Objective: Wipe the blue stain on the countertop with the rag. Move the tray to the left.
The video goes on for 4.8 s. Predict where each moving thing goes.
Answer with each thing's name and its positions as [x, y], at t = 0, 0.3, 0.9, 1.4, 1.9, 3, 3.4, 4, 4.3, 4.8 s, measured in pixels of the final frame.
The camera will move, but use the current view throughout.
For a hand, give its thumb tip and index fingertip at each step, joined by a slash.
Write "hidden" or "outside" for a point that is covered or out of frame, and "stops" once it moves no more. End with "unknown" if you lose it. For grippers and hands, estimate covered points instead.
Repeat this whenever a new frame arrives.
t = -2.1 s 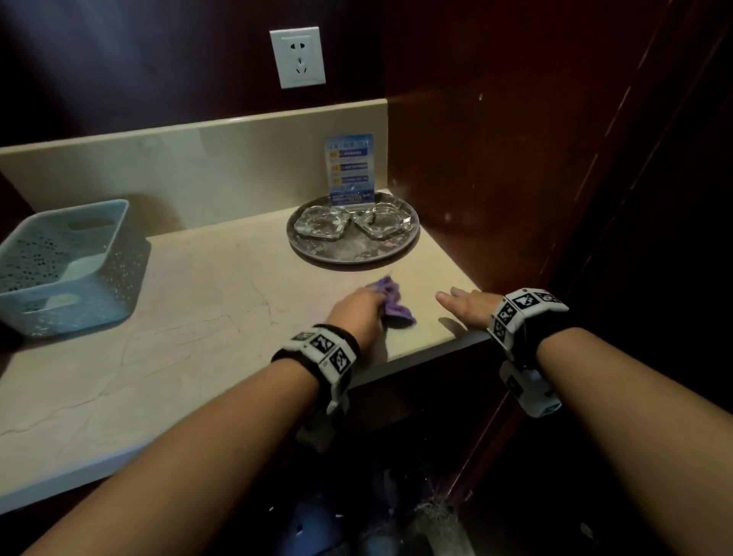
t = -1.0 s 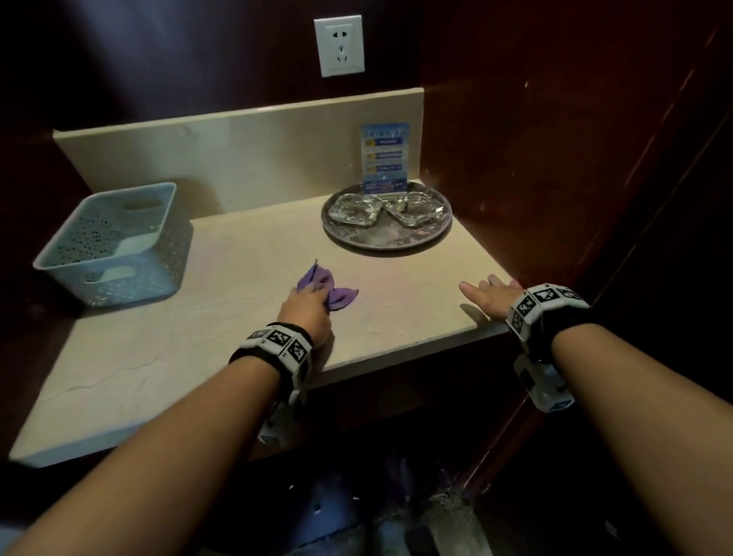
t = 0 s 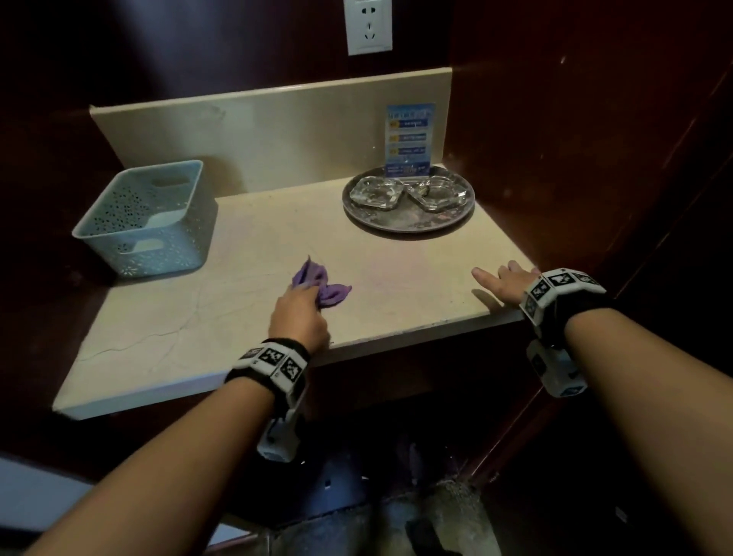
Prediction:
purple rag: [317, 287] [407, 291] [396, 281] [428, 266] [476, 296] [361, 287] stops
left hand: [319, 310]/[326, 291] [401, 318]/[410, 307] [398, 305]/[402, 300] [427, 275]/[437, 259] [467, 308]/[483, 295] [333, 199]/[321, 198] [347, 193]/[327, 187] [352, 201]/[348, 191] [353, 204]/[355, 194] [342, 202]/[342, 185]
right hand: [468, 272]/[499, 271] [468, 272]/[500, 270] [465, 276]/[499, 268] [465, 276]/[497, 269] [460, 273]/[483, 272] [441, 208]/[451, 200] [457, 189]/[469, 176] [460, 192]/[462, 194] [465, 200]/[467, 190] [457, 199]/[449, 202]

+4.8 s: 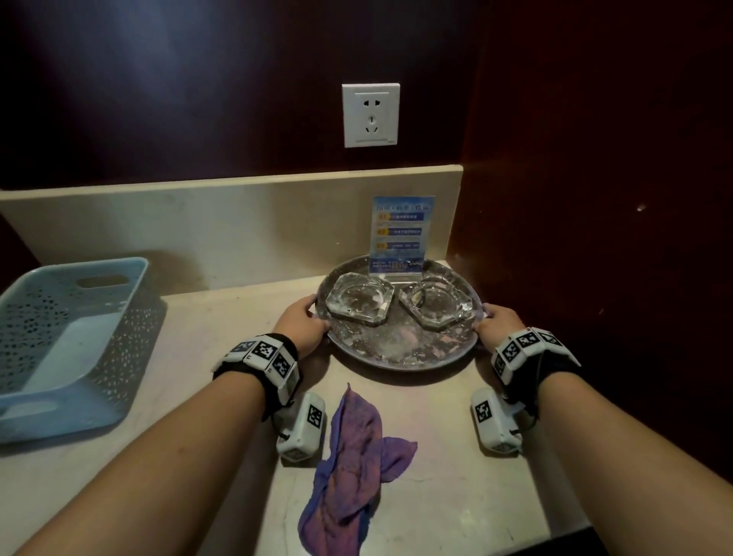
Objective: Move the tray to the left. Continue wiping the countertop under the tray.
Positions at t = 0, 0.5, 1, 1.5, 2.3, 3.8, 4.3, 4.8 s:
purple rag: [353, 470] [353, 470] [353, 470] [353, 470] [361, 470] [354, 309] [368, 312] [412, 341]
round metal tray with glass ashtrays and sign: [400, 314] [315, 321] [257, 342] [253, 345] [246, 345] stops
left hand: [331, 323]/[332, 298] [235, 347]/[238, 319] [166, 380]/[173, 351] [186, 362]/[167, 367] [359, 516]/[379, 416] [355, 306]/[362, 301] [369, 310]/[369, 305] [412, 359]/[417, 350]
right hand: [473, 321]/[463, 323] [394, 315]/[384, 312] [335, 318]/[334, 322] [337, 332]/[340, 325] [468, 375]/[479, 361] [447, 396]/[462, 354] [437, 377]/[453, 338] [441, 385]/[456, 335]

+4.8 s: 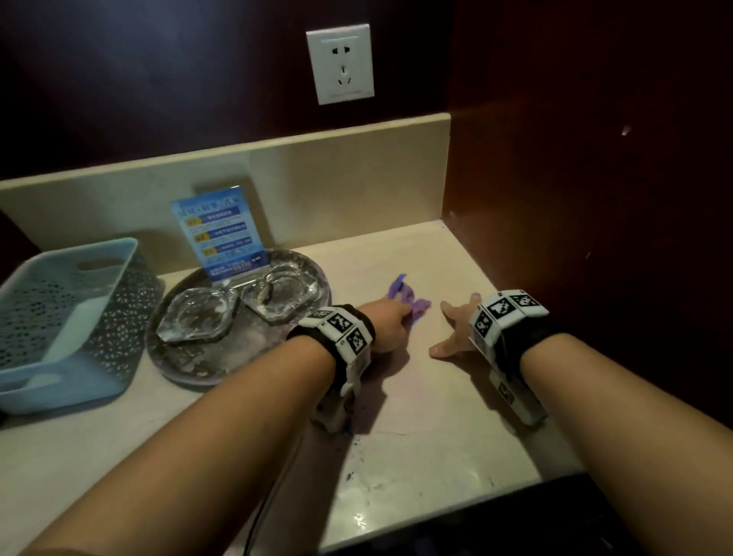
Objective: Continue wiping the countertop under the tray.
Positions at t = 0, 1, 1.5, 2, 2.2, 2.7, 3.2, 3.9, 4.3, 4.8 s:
purple rag: [402, 305] [341, 282] [356, 334] [354, 345] [360, 345] [353, 347] [352, 347] [358, 326] [386, 315] [383, 347]
left hand: [401, 323]/[408, 313] [355, 301]/[348, 286] [371, 355]/[360, 346] [356, 310]/[364, 286] [362, 320]/[365, 308] [335, 339]/[342, 310] [350, 348]/[340, 324] [366, 312]/[351, 291] [380, 325]/[394, 298] [365, 351]/[391, 335]
right hand: [430, 346]/[448, 296] [427, 354]/[443, 297] [430, 356]/[448, 296] [429, 353]/[447, 295] [429, 354]/[447, 296] [429, 354]/[448, 294] [429, 355]/[447, 294] [429, 357]/[447, 297] stops

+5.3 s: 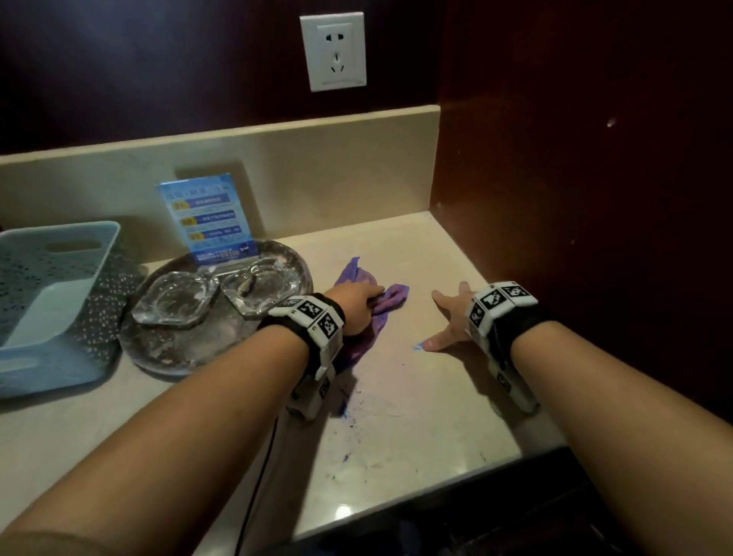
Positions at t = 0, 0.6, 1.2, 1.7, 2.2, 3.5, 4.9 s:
purple rag: [366, 307] [395, 317] [449, 367] [462, 413] [351, 400] [382, 413] [397, 442]
left hand: [369, 305]/[380, 292] [398, 331]/[416, 312] [450, 399]/[464, 367] [462, 458]/[481, 422] [361, 369]/[374, 342] [379, 432]/[392, 415] [379, 459]/[392, 414]
right hand: [422, 346]/[436, 287] [449, 360]/[454, 297] [479, 409]/[478, 334] [491, 446]/[488, 361] [481, 457]/[486, 367] [465, 413]/[471, 342] [459, 417]/[470, 344]

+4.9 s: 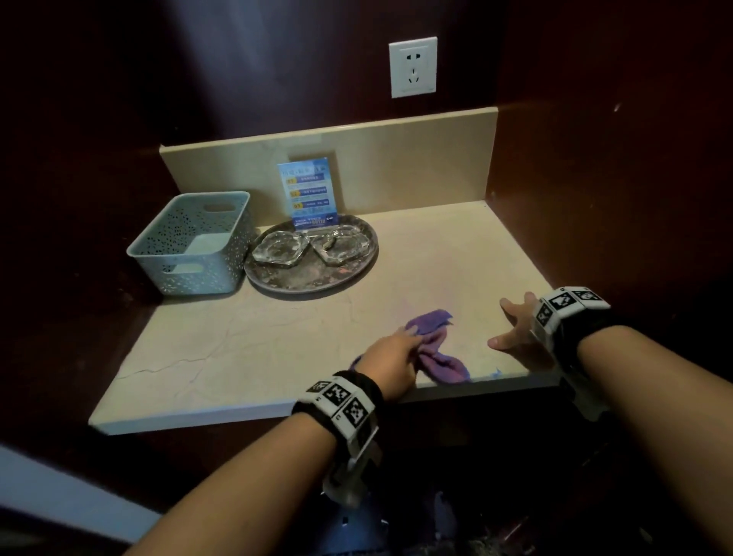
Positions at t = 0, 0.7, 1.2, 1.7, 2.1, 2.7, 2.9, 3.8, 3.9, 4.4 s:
purple rag: [431, 347] [424, 330] [488, 361] [506, 377] [445, 335] [435, 320] [397, 328] [460, 348] [468, 366] [414, 334]
left hand: [416, 354]/[429, 331] [433, 339]/[439, 326] [474, 358]/[480, 351] [513, 399]/[531, 383] [441, 341]/[453, 321] [427, 326]/[438, 304] [396, 328]/[405, 314] [464, 371]/[465, 352] [472, 393]/[474, 379] [424, 349]/[426, 339]
right hand: [483, 341]/[502, 296] [488, 339]/[505, 294] [491, 342]/[505, 298] [514, 352]/[530, 315] [509, 355]/[528, 312] [502, 354]/[526, 312] [493, 352]/[518, 310] [470, 351]/[490, 305] [471, 348]/[489, 304] [466, 355]/[487, 305]

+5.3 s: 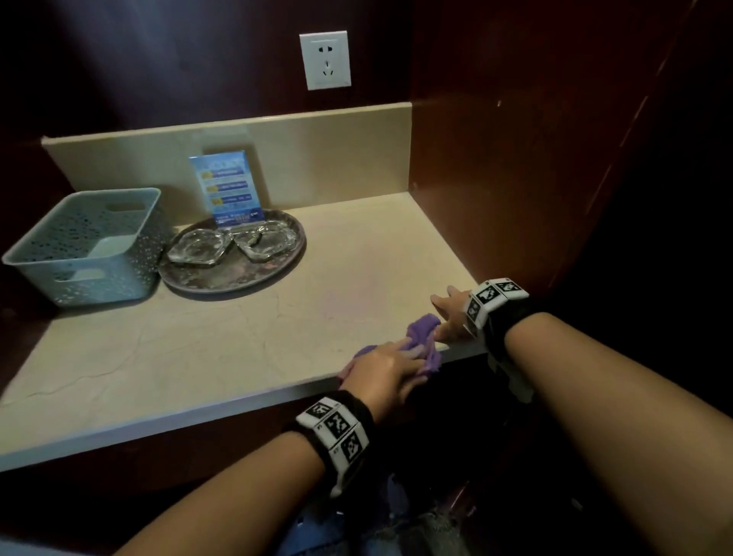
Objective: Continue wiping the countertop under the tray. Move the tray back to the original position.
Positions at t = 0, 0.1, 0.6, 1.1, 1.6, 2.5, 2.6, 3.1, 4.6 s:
purple rag: [417, 347] [427, 371] [391, 337] [307, 307] [305, 338] stops
round metal tray with glass ashtrays and sign: [233, 252] [233, 252] [233, 252] [233, 252] [233, 252] [233, 252] [235, 252] [235, 251] [356, 229]
left hand: [428, 373]/[432, 370] [429, 392]/[430, 390] [408, 361]/[410, 351] [317, 303]/[319, 294] [290, 278]/[275, 259] [190, 274]/[164, 260] [192, 275]/[171, 263] [188, 278]/[179, 268] [319, 246]/[310, 235]
right hand: [427, 330]/[436, 296] [424, 333]/[433, 292] [422, 331]/[433, 290] [402, 327]/[416, 286] [343, 303]/[353, 261] [297, 234]/[303, 210] [296, 237]/[302, 214] [290, 242]/[292, 240] [416, 222]/[420, 228]

